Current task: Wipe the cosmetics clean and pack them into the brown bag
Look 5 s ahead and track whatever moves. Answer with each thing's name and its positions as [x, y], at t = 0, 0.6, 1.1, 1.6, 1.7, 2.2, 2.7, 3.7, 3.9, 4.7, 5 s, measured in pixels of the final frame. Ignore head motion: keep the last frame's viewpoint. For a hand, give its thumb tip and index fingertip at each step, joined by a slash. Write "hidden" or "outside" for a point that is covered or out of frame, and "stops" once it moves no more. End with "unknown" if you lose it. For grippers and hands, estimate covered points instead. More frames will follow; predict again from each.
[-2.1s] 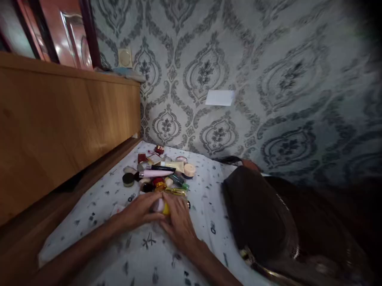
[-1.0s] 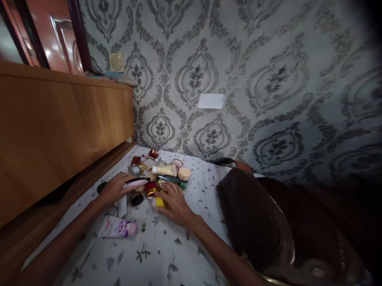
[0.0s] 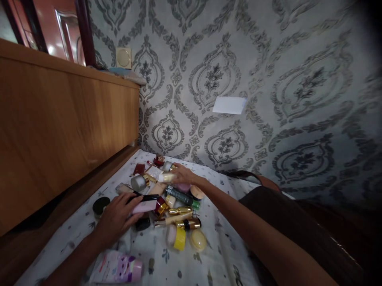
red jar with rose-gold lid: [159, 160] [158, 160] [163, 160] [166, 198] stops
left hand: [141, 212]/[143, 198] [143, 211]/[144, 197] [142, 211]/[143, 197] [142, 213]/[142, 198] [141, 212]/[142, 198] [141, 212]/[142, 198] [141, 212]/[142, 197] [141, 213]/[141, 199] [142, 213]/[141, 198] [140, 216]/[139, 199] [137, 219]/[139, 200]
right hand: [172, 182]/[168, 173] [154, 161]/[156, 158] [159, 166]/[159, 157] [166, 169]/[165, 164] [167, 170]/[168, 163] [165, 164]/[169, 160] [178, 183]/[175, 174] [133, 188]/[134, 176] unknown

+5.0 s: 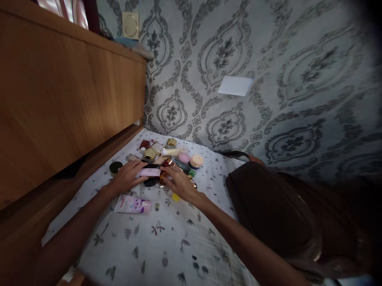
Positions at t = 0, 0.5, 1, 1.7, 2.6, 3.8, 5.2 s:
red jar with rose-gold lid: [168, 163] [168, 163] [168, 163] [168, 163] [168, 163] [168, 163] [192, 203]
white wipe: hidden hidden [134, 173] hidden hidden [154, 188] [193, 206]
plain pale pink tube: [149, 172] [147, 172] [132, 151] hidden [124, 166] stops
black tube: [153, 166] [151, 165] [140, 157] [133, 165] stops
left hand: [147, 176]/[148, 165] [138, 177]/[148, 166] [134, 157]/[134, 151] [130, 185]/[133, 176] [137, 210]/[149, 204] [154, 188]/[161, 181] [207, 219]/[207, 203]
right hand: [164, 177]/[159, 169] [174, 199]/[164, 189] [181, 205]/[171, 194] [186, 227]/[177, 215] [183, 227]/[175, 209] [185, 229]/[178, 217] [191, 227]/[203, 198]

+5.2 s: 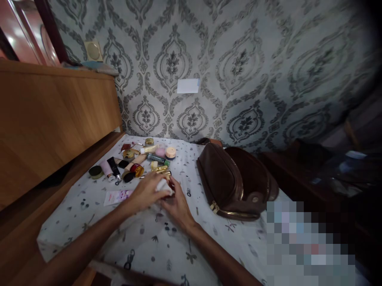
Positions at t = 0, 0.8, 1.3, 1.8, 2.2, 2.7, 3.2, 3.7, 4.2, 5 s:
red jar with rose-gold lid: [169, 187] [172, 204] [172, 204] [172, 203] [172, 204] [173, 204] [173, 206] stops
white wipe: [163, 186] [143, 162] [137, 157] [139, 174] [141, 192] [139, 166] [137, 148] [177, 155] [176, 159] [176, 158]
red jar with amber-gold lid: [137, 170] [141, 168] [144, 163] stops
left hand: [167, 189]/[168, 179] [145, 164]/[142, 164] [136, 159]/[142, 153] [164, 187]/[174, 183] [137, 192]/[146, 183] [136, 184]/[143, 177] [135, 151]/[142, 146] [177, 157]/[177, 152] [174, 155]/[178, 154] [177, 156]/[177, 152]
right hand: [160, 199]/[168, 177] [169, 212]/[171, 191] [168, 211]/[171, 191] [168, 211]/[171, 190] [169, 210]/[171, 191] [170, 209]/[171, 191] [171, 212]/[171, 191] [172, 215]/[171, 192] [170, 216]/[171, 191] [166, 217]/[171, 191]

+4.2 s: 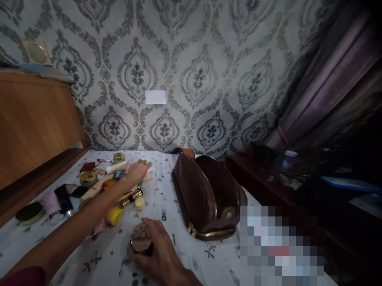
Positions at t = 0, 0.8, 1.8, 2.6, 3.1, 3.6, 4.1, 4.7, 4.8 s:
white wipe: [147, 174] [148, 173] [124, 242] [107, 240] [137, 245] [133, 236] [132, 243] [116, 228] [114, 225]
left hand: [146, 170]/[150, 168] [149, 170]/[149, 166] [116, 253]/[131, 230] [94, 235]/[105, 228] [135, 232]/[146, 232] [125, 226]/[133, 211] [129, 231]/[130, 226] [118, 217]/[114, 208] [117, 217]/[115, 210]
right hand: [137, 258]/[139, 219] [131, 261]/[139, 220] [136, 258]/[142, 213] [135, 259]/[137, 229] [135, 256]/[138, 230] [137, 246]/[139, 228] [136, 252]/[139, 258] [131, 260]/[143, 216] [132, 260]/[143, 218]

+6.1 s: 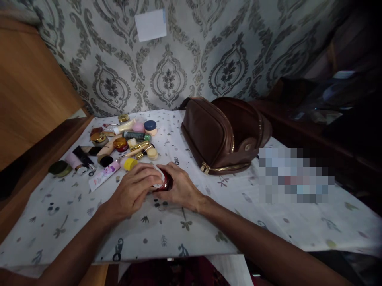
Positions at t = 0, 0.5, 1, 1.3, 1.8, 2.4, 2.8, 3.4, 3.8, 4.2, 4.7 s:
red jar with rose-gold lid: [163, 180] [159, 181] [165, 171] [167, 169] [168, 176] [165, 174] [166, 170] [156, 178] [162, 181] [161, 178] [166, 171]
white wipe: [159, 176] [145, 179] [147, 185] [149, 183] [160, 170] [148, 179] [145, 181] [142, 182] [152, 178] [143, 183] [156, 172]
left hand: [152, 182]/[164, 185] [145, 168]/[153, 167] [145, 170]/[152, 165] [146, 173]/[156, 166] [151, 181]/[164, 175] [145, 174]/[159, 167] [144, 179]/[159, 176] [136, 167]/[145, 171] [143, 178]/[156, 182] [141, 169]/[152, 167] [147, 176]/[160, 172]
right hand: [153, 194]/[153, 169] [153, 196]/[153, 172] [154, 182]/[159, 165] [157, 177]/[161, 164] [160, 183]/[160, 165] [155, 186]/[158, 165] [157, 176]/[159, 169] [158, 188]/[150, 174] [153, 196]/[151, 171] [152, 193]/[154, 168] [155, 183]/[159, 164]

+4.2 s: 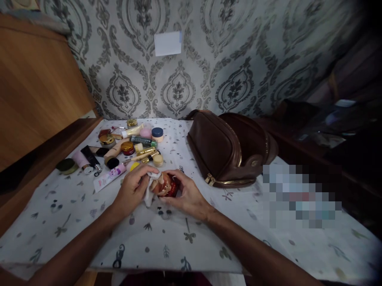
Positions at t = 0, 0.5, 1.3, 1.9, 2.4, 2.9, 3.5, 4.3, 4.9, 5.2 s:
red jar with rose-gold lid: [168, 186] [174, 179] [174, 173] [173, 181] [176, 182] [177, 178] [178, 186] [177, 183] [176, 177] [175, 178]
white wipe: [150, 188] [165, 179] [161, 184] [160, 187] [163, 188] [171, 192] [170, 190] [169, 188] [172, 191] [165, 185]
left hand: [149, 175]/[160, 174] [156, 183]/[170, 180] [154, 181]/[169, 180] [154, 183]/[168, 181] [156, 185]/[171, 183] [162, 194]/[178, 192] [161, 190]/[179, 186] [161, 189]/[178, 185] [164, 194]/[178, 192] [158, 186]/[172, 183]
right hand: [158, 199]/[161, 175] [163, 190]/[167, 171] [181, 166]/[174, 167] [177, 171]/[174, 172] [175, 172]/[172, 166] [183, 165]/[176, 166] [174, 174]/[175, 174] [176, 172]/[175, 171] [179, 170]/[177, 166] [180, 167]/[171, 169]

